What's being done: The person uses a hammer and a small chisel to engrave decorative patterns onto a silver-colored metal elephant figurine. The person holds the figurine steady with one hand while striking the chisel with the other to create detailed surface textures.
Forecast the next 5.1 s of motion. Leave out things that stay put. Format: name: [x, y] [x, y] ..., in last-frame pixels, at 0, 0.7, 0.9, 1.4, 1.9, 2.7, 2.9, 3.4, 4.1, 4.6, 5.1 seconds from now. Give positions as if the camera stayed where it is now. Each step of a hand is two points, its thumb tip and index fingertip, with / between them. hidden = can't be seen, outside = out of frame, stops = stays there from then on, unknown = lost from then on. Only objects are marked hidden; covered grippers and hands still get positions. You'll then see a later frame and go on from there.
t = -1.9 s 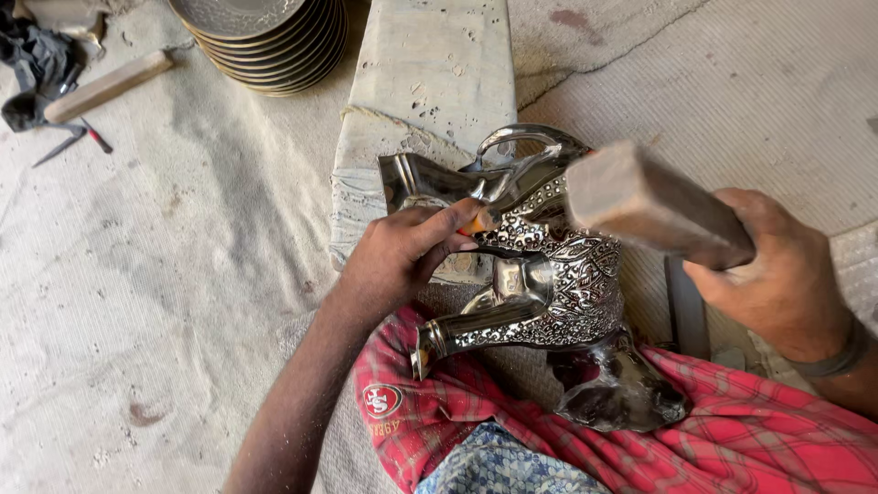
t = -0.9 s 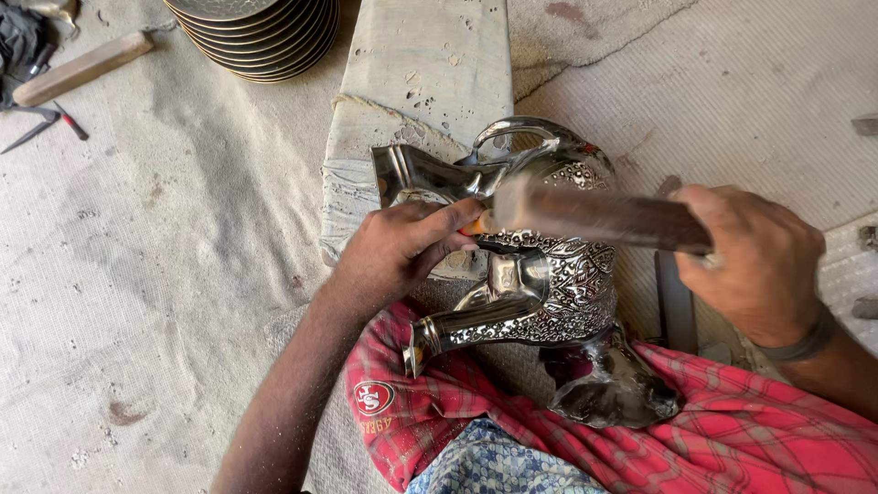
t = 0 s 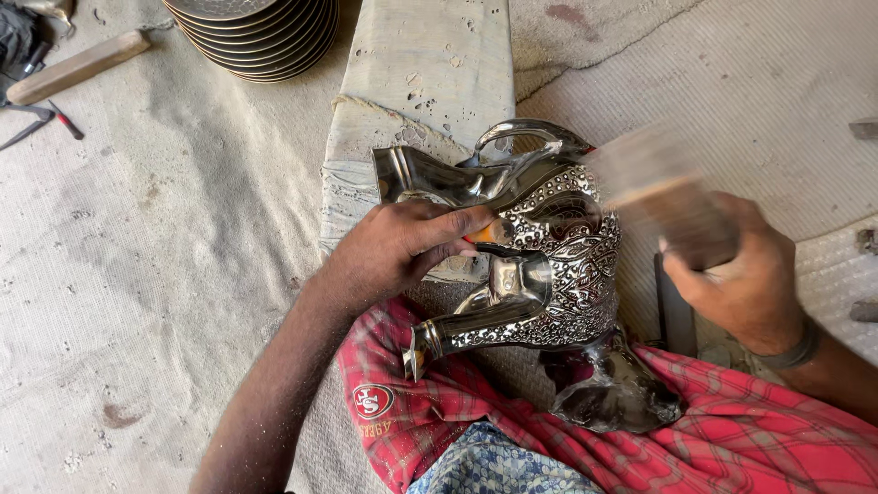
wooden stick mallet: [672, 209] [637, 192] [618, 223] [599, 195] [603, 205] [648, 182] [618, 208] [643, 197] [641, 244] [624, 243] [798, 219]
small orange chisel: [481, 233] [450, 184] [464, 197] [471, 204] [475, 196] [486, 208] [484, 209] [478, 220] [479, 231] [500, 228] [506, 221]
left hand: [462, 251]/[491, 206] [459, 213]/[447, 160] [467, 227]/[462, 173] [471, 229]/[472, 179] [468, 227]/[474, 176] [477, 234]/[488, 186] [476, 234]/[486, 187] [461, 242]/[480, 200] [453, 251]/[483, 213] [491, 250]/[510, 208] [498, 242]/[512, 205]
right hand: [669, 244]/[708, 187] [667, 253]/[695, 192] [674, 246]/[671, 198] [658, 209]/[658, 168] [666, 240]/[672, 185] [669, 238]/[693, 176] [670, 245]/[685, 187] [670, 251]/[698, 196] [672, 260]/[701, 218] [670, 280]/[676, 227] [686, 247]/[717, 235]

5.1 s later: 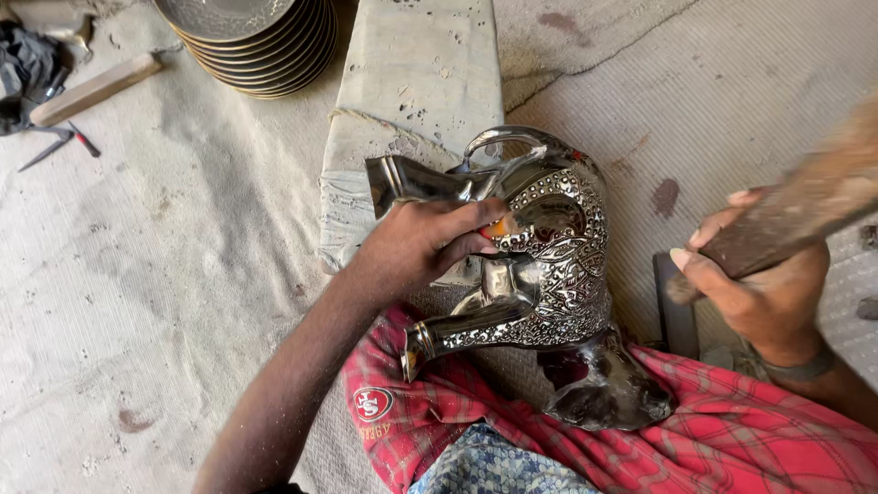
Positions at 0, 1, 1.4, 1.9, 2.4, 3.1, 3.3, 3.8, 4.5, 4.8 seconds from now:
wooden stick mallet: [789, 213] [713, 164] [662, 180] [619, 207] [631, 220] [617, 195] [636, 198] [639, 201] [664, 200] [669, 210]
small orange chisel: [495, 228] [487, 210] [487, 212] [484, 211] [488, 199] [488, 197] [492, 215] [501, 217] [498, 230] [500, 234]
left hand: [489, 249]/[500, 212] [485, 239]/[487, 186] [483, 239]/[486, 187] [478, 238]/[483, 186] [484, 228]/[489, 172] [482, 228]/[494, 175] [490, 236]/[500, 188] [495, 241]/[510, 198] [488, 252]/[499, 208] [485, 253]/[503, 214]
right hand: [679, 245]/[708, 232] [679, 239]/[703, 200] [674, 235]/[703, 166] [680, 245]/[685, 193] [678, 257]/[683, 201] [676, 248]/[696, 179] [674, 248]/[695, 172] [675, 254]/[697, 188] [685, 252]/[713, 200] [688, 252]/[721, 198]

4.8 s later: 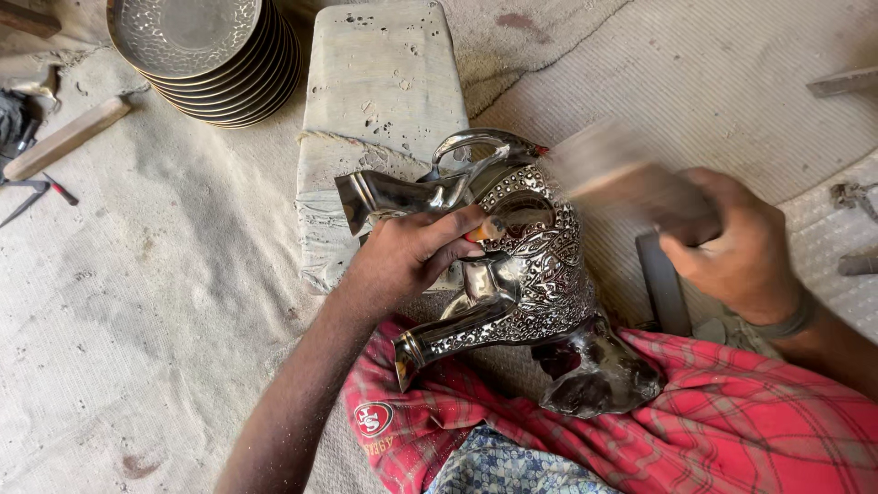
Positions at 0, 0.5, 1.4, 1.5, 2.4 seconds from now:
wooden stick mallet: [645, 192] [602, 225] [634, 222] [621, 252] [659, 216]
small orange chisel: [480, 232] [477, 230] [350, 216] [328, 256] [438, 258]
left hand: [468, 252]/[481, 212] [472, 253]/[481, 215] [369, 238]/[351, 210] [351, 271]/[316, 236] [422, 280]/[425, 243]
right hand: [668, 232]/[693, 176] [668, 242]/[671, 200] [663, 276]/[681, 222] [666, 294]/[669, 243] [641, 271]/[664, 240]

